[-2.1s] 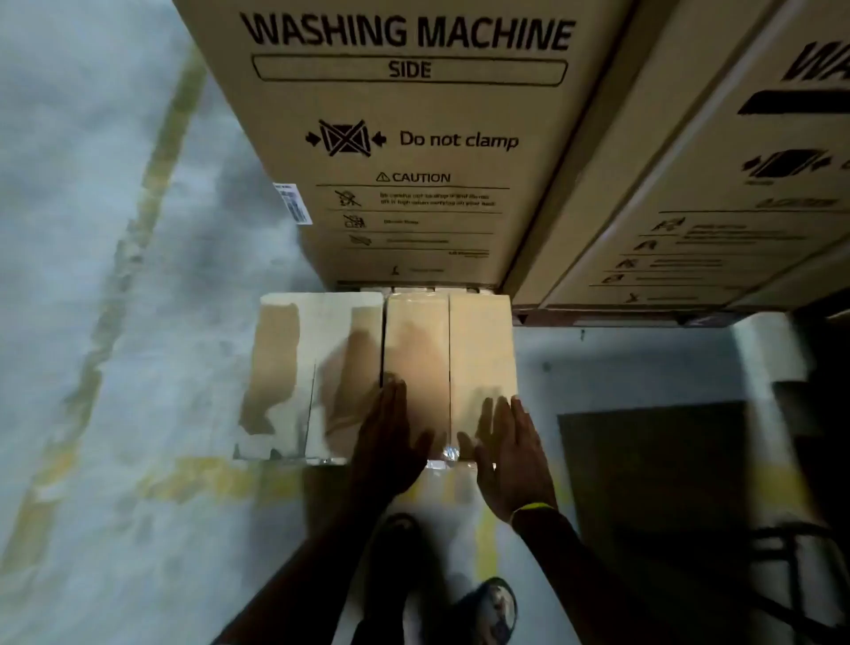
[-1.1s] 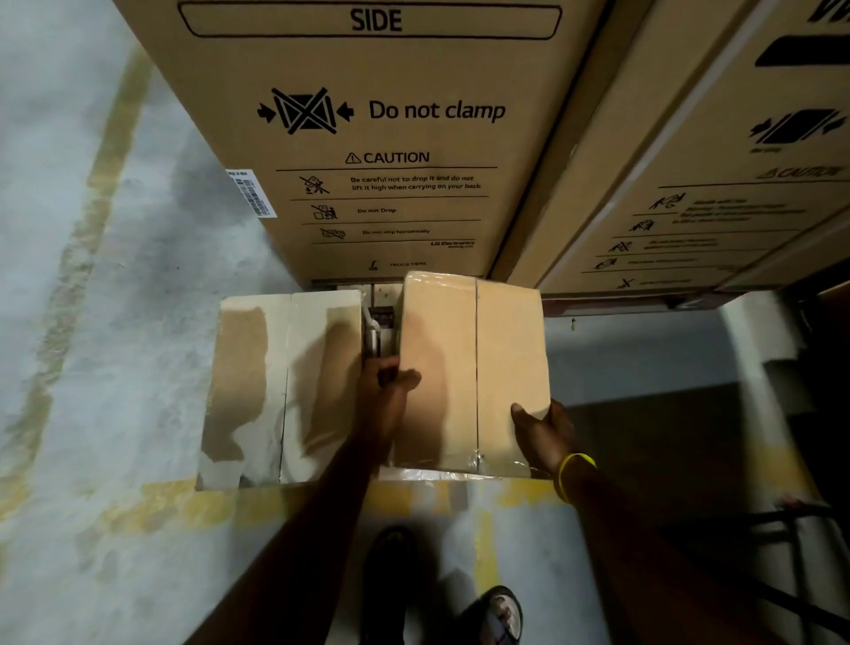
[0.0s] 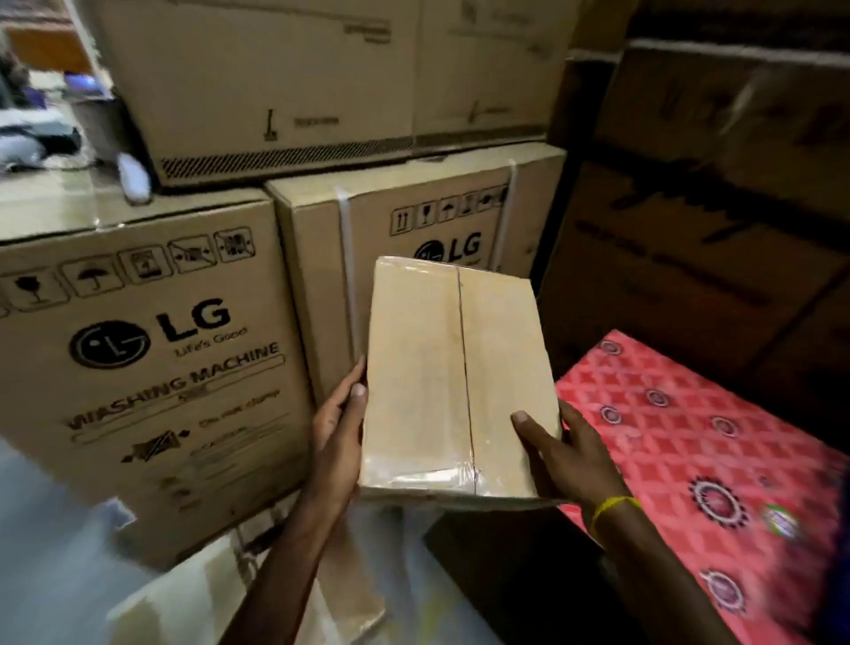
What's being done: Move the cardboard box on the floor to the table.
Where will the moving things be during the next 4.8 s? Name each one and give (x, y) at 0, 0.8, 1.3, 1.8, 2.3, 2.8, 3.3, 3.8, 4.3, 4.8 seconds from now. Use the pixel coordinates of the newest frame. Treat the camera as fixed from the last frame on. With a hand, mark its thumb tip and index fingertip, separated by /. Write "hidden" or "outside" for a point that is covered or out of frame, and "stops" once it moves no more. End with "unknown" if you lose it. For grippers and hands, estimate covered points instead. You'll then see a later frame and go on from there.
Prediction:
tan taped cardboard box: (456, 382) outside outside (848, 475) (811, 475) (822, 477) outside outside (822, 455) (822, 450)
left hand: (364, 387)/(364, 360) (754, 377)/(790, 364) (792, 343)/(849, 391) outside/(789, 406) (845, 470)/(719, 376) (832, 457)/(743, 375) (802, 474)/(787, 339) (822, 307)/(769, 318) (829, 425)/(786, 315) (812, 426)/(769, 352)
right hand: (517, 419)/(523, 401) outside outside outside outside outside outside outside outside outside

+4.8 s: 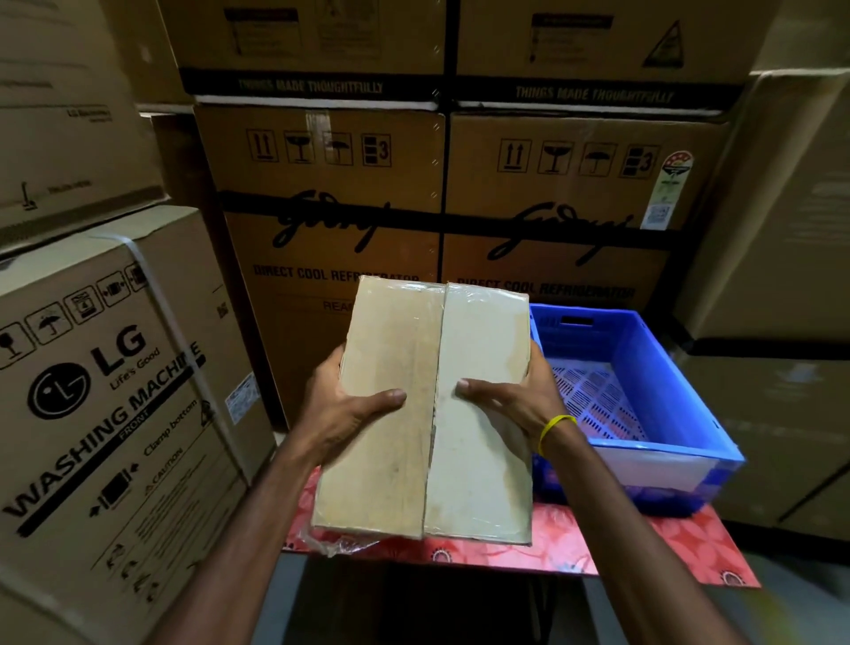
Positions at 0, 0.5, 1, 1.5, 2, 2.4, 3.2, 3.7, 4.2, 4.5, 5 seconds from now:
tan taped cardboard box: (432, 410) (446, 405) (432, 419) (433, 383) (441, 376) (437, 373) (441, 391) (438, 378) (407, 385) (416, 385) (428, 369)
left hand: (409, 403)/(377, 352) (379, 350)/(369, 352) (380, 439)/(377, 373) (362, 330)/(355, 347) (423, 365)/(377, 352) (420, 372)/(368, 347) (401, 369)/(329, 299) (370, 329)/(312, 309) (369, 358)/(302, 356) (384, 368)/(309, 361) (397, 359)/(314, 346)
right hand: (462, 387)/(504, 337) (478, 362)/(519, 356) (514, 323)/(487, 361) (479, 392)/(489, 360) (454, 353)/(517, 347) (448, 376)/(510, 345) (556, 380)/(544, 382) (551, 392)/(546, 383) (516, 362)/(498, 379) (482, 364)/(489, 361) (473, 365)/(517, 370)

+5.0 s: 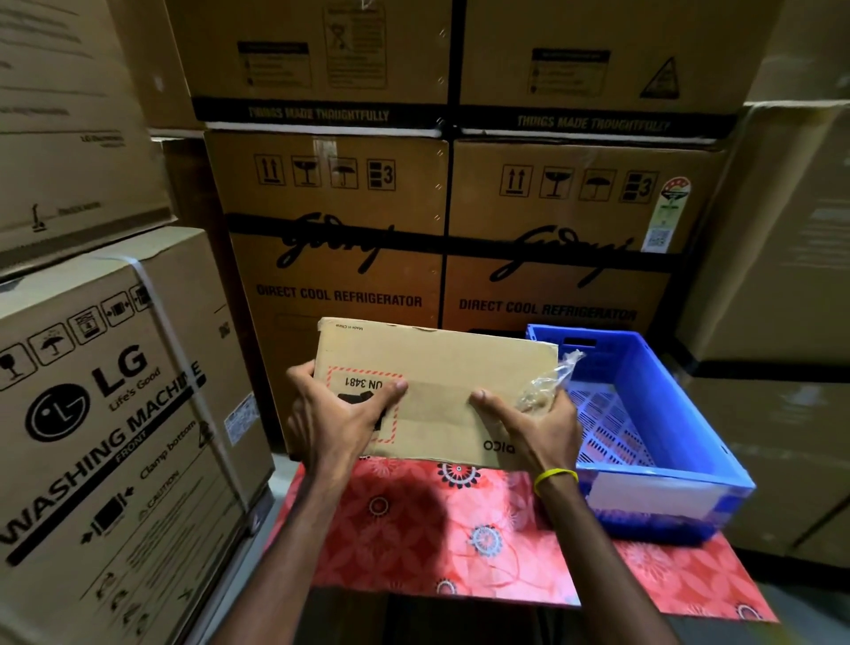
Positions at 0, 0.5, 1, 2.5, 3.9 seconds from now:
tan taped cardboard box: (434, 394) (453, 375) (418, 368) (426, 402) (381, 356)
left hand: (403, 384)/(319, 369) (376, 425)/(351, 331) (323, 327)/(308, 333) (376, 419)/(345, 374) (332, 367)/(325, 364)
right hand: (481, 391)/(524, 394) (552, 346)/(537, 372) (542, 391)/(530, 332) (538, 368)/(518, 375) (429, 368)/(439, 358)

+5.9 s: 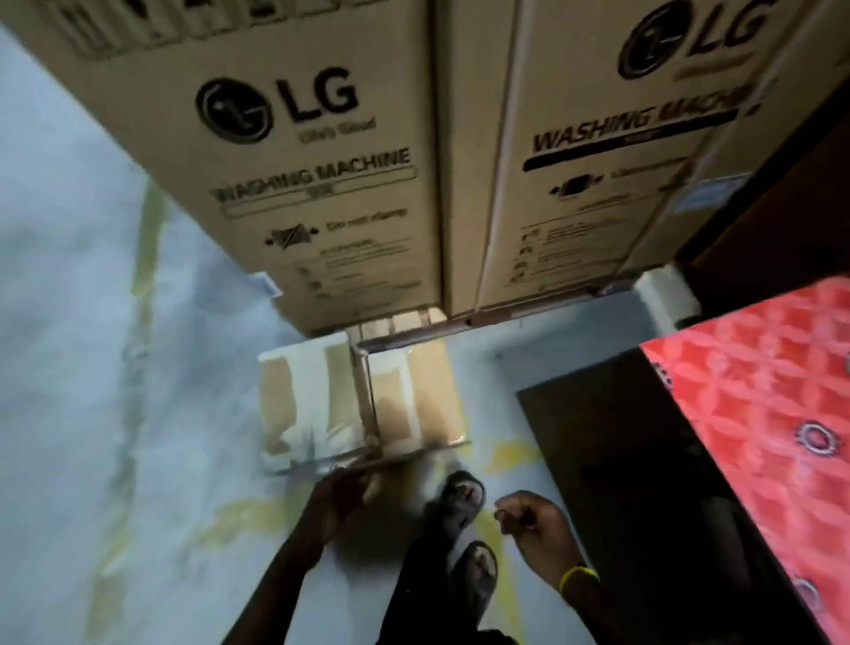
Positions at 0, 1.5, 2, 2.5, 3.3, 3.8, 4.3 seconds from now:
torn, punctured cardboard box: (313, 403) (310, 406) (352, 413) (644, 570) hidden hidden hidden
left hand: (355, 482)/(366, 478) (294, 450)/(290, 445) (322, 422)/(324, 404) (585, 495)/(561, 383) unknown
right hand: (508, 527)/(493, 514) (351, 425)/(359, 417) (407, 396)/(416, 395) (698, 586)/(772, 550) unknown

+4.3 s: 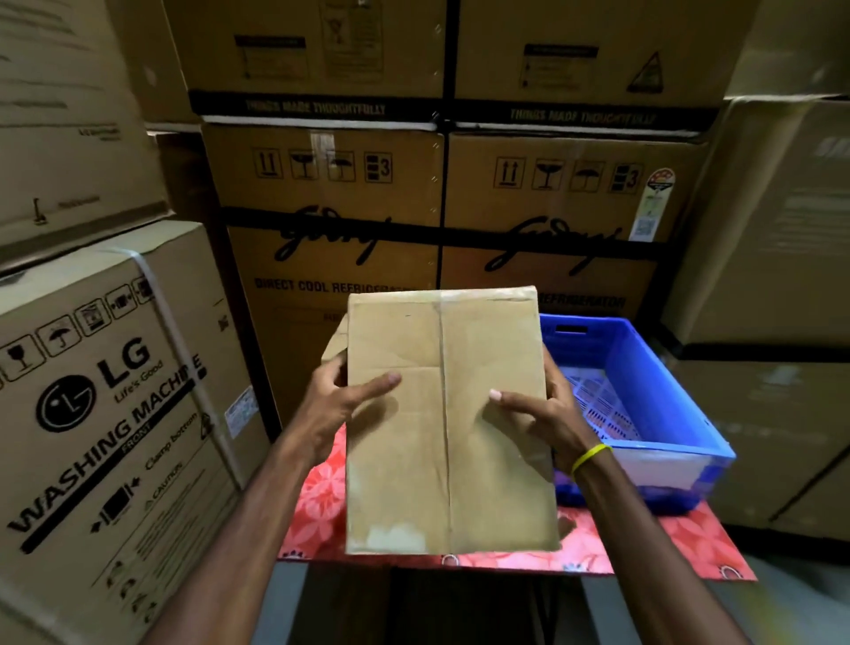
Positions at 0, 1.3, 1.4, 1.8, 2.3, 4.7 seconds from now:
torn, punctured cardboard box: (449, 420) (435, 484) (437, 445) (442, 421) (445, 418) (434, 379)
left hand: (401, 381)/(379, 356) (359, 421)/(364, 435) (355, 402)/(373, 415) (400, 387)/(399, 395) (426, 427)/(404, 403) (303, 409)/(314, 408)
right hand: (495, 401)/(513, 335) (537, 407)/(512, 445) (539, 400)/(507, 431) (483, 416)/(490, 391) (473, 426)/(496, 402) (513, 403)/(537, 382)

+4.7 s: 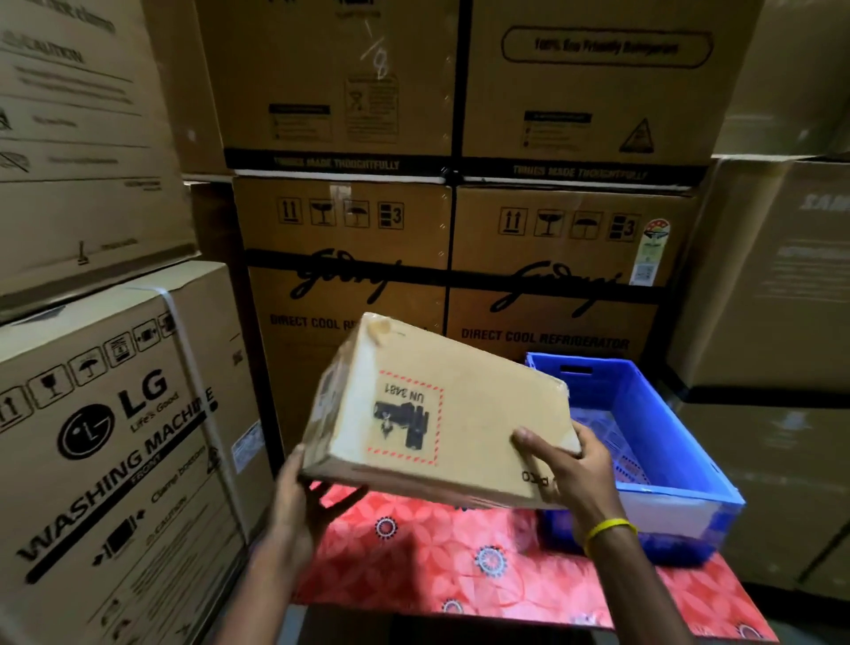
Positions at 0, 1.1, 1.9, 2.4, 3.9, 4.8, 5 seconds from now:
torn, punctured cardboard box: (438, 415) (459, 401) (450, 441) (453, 445) (467, 443) (465, 427) (479, 400)
left hand: (312, 441)/(323, 441) (378, 471)/(356, 402) (396, 478)/(371, 448) (331, 450)/(356, 449) (409, 484)/(382, 428) (399, 484)/(380, 387) (405, 397)/(402, 343)
right hand: (512, 439)/(537, 420) (548, 445)/(546, 440) (516, 476)/(547, 450) (535, 479)/(536, 447) (478, 456)/(591, 434) (579, 428)/(560, 438) (600, 435)/(577, 435)

